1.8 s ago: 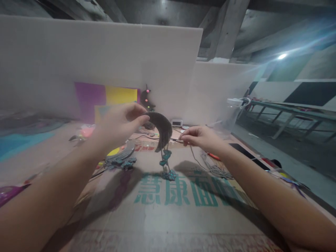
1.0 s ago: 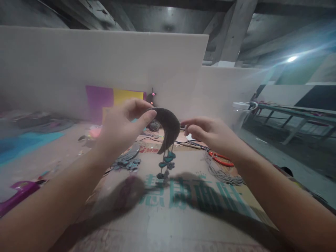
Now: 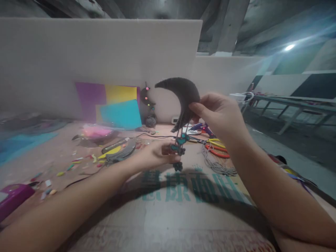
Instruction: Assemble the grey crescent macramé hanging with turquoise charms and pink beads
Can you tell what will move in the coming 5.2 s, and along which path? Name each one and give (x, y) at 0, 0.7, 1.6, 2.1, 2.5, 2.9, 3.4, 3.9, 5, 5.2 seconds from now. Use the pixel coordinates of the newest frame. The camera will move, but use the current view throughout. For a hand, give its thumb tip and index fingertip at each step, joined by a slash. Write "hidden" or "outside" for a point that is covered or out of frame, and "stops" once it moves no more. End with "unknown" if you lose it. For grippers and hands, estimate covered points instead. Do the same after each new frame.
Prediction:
grey crescent hanging with turquoise paw charms: (187, 98) (192, 90) (194, 90) (183, 105) (168, 121) (167, 122) (166, 131) (152, 133) (163, 134) (162, 125)
left hand: (183, 155)/(183, 150) (184, 168)/(185, 161) (182, 152)/(183, 158) (177, 138)/(177, 127) (171, 132)/(170, 134) (165, 122)/(167, 124) (159, 119)/(157, 124) (160, 120)/(168, 119) (166, 123)/(168, 130) (172, 136)/(170, 134)
right hand: (188, 104)/(192, 110) (191, 98)/(198, 106) (194, 98)/(200, 105) (184, 109)/(189, 115) (171, 121)/(174, 128) (171, 125)/(174, 130) (195, 114)/(191, 120) (151, 137)/(147, 136) (172, 107)/(174, 109) (177, 104)/(180, 109)

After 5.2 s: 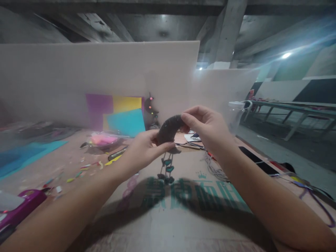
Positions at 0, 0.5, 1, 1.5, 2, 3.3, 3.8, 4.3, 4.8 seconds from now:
grey crescent hanging with turquoise paw charms: (167, 134) (171, 133) (171, 139) (173, 143) (171, 142) (171, 165) (172, 172) stops
grey crescent hanging with small charms: (135, 169) (135, 169) (135, 169) (135, 169) (135, 169) (135, 169) (125, 141) (93, 71) (101, 81)
left hand: (175, 144)/(173, 142) (168, 142)/(171, 145) (170, 137)/(168, 143) (174, 142)/(170, 150) (172, 139)/(168, 146) (140, 144)/(139, 142) (138, 132)/(136, 136) (140, 90)/(139, 98) (142, 91)/(141, 96)
right hand: (180, 115)/(183, 119) (182, 113)/(185, 117) (181, 114)/(181, 119) (177, 148)/(182, 153) (181, 143)/(181, 142) (172, 165)/(181, 168) (173, 145)/(177, 151) (143, 99)/(143, 108) (139, 79)/(144, 84)

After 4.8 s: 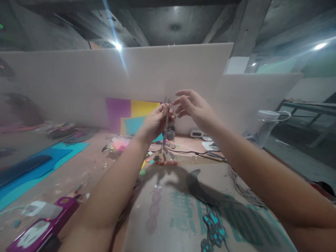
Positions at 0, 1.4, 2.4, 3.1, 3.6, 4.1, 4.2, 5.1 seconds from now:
grey crescent hanging with small charms: (166, 127) (175, 126) (176, 127) (174, 118) (171, 118) (169, 118) (169, 118) (174, 125)
left hand: (172, 105)/(169, 110) (171, 98)/(170, 109) (177, 112)/(174, 122) (180, 96)/(179, 96) unknown
right hand: (176, 98)/(175, 98) (175, 126)/(177, 129) (176, 129)/(177, 131) (179, 123)/(179, 122) (194, 140)/(193, 143) (197, 139)/(195, 142) (199, 137)/(197, 140) (221, 188)/(221, 191)

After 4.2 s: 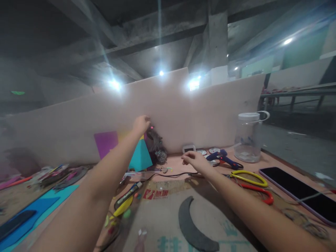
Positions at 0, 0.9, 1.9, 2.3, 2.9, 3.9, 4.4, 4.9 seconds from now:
grey crescent hanging with turquoise paw charms: (189, 228) (189, 228) (194, 232) (200, 239) (197, 233) (202, 240) (203, 241) (194, 238)
left hand: (152, 120)/(151, 118) (181, 225)/(184, 222) (192, 221)/(185, 189) (193, 218)/(192, 205) (178, 200)/(179, 204) (194, 220)/(194, 221) (197, 222)/(196, 218) (189, 209)/(188, 197)
right hand: (182, 157)/(183, 160) (209, 224)/(212, 227) (198, 231)/(194, 221) (196, 225)/(200, 221) (197, 222)/(199, 217) (197, 217)/(203, 215) (197, 214)/(203, 213) (201, 203)/(202, 209)

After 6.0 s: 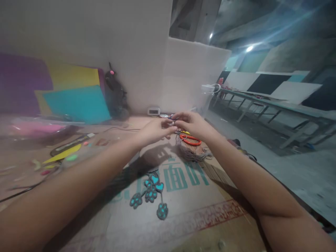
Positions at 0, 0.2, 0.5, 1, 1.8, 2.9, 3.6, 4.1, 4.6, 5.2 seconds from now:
grey crescent hanging with turquoise paw charms: (145, 167) (145, 167) (145, 167) (145, 167) (145, 167) (145, 167) (145, 167) (145, 170) (140, 174) (134, 180)
long grey cord: (190, 151) (190, 152) (190, 152) (193, 149) (164, 134) (161, 132) (173, 147) (179, 151) (178, 153) (178, 154)
left hand: (176, 128)/(176, 126) (175, 128)/(173, 132) (177, 133)/(178, 133) (169, 132)/(166, 138) (164, 119)/(162, 124) (164, 116)/(159, 123) (160, 122)/(156, 127) (148, 164)/(138, 157) unknown
right hand: (175, 123)/(172, 121) (175, 122)/(171, 119) (172, 125)/(168, 122) (176, 124)/(174, 125) (156, 136)/(154, 139) (162, 128)/(157, 136) (154, 127)/(154, 117) (154, 107)/(152, 116) (158, 110)/(156, 119) (158, 112)/(156, 120)

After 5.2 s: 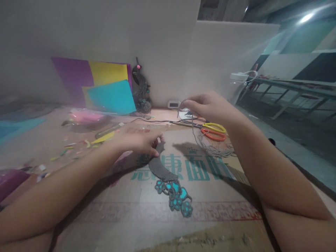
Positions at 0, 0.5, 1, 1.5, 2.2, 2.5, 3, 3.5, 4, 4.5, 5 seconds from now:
grey crescent hanging with turquoise paw charms: (158, 166) (143, 103) (148, 83) (147, 80) (151, 91) (168, 104) (178, 108) (175, 117) (167, 117) (167, 121) (149, 160)
long grey cord: (207, 145) (210, 144) (209, 144) (209, 142) (219, 142) (225, 144) (224, 144) (224, 145) (225, 144) (210, 142) (222, 145)
left hand: (158, 155)/(162, 143) (156, 87)/(160, 87) (174, 68)/(175, 64) (161, 68)/(159, 78) (163, 79)/(163, 71) (182, 89)/(178, 87) (202, 102)/(192, 98) (201, 105)/(192, 96) (189, 101)/(179, 106) (189, 96)/(178, 104) (163, 138)/(162, 136)
right hand: (185, 103)/(182, 112) (178, 96)/(176, 104) (169, 108)/(166, 105) (175, 102)/(172, 105) (202, 81)/(192, 94) (207, 82)/(195, 92) (203, 83)/(191, 91) (203, 83)/(190, 91) (189, 109)/(176, 105) (177, 107)/(184, 115) (186, 101)/(188, 108)

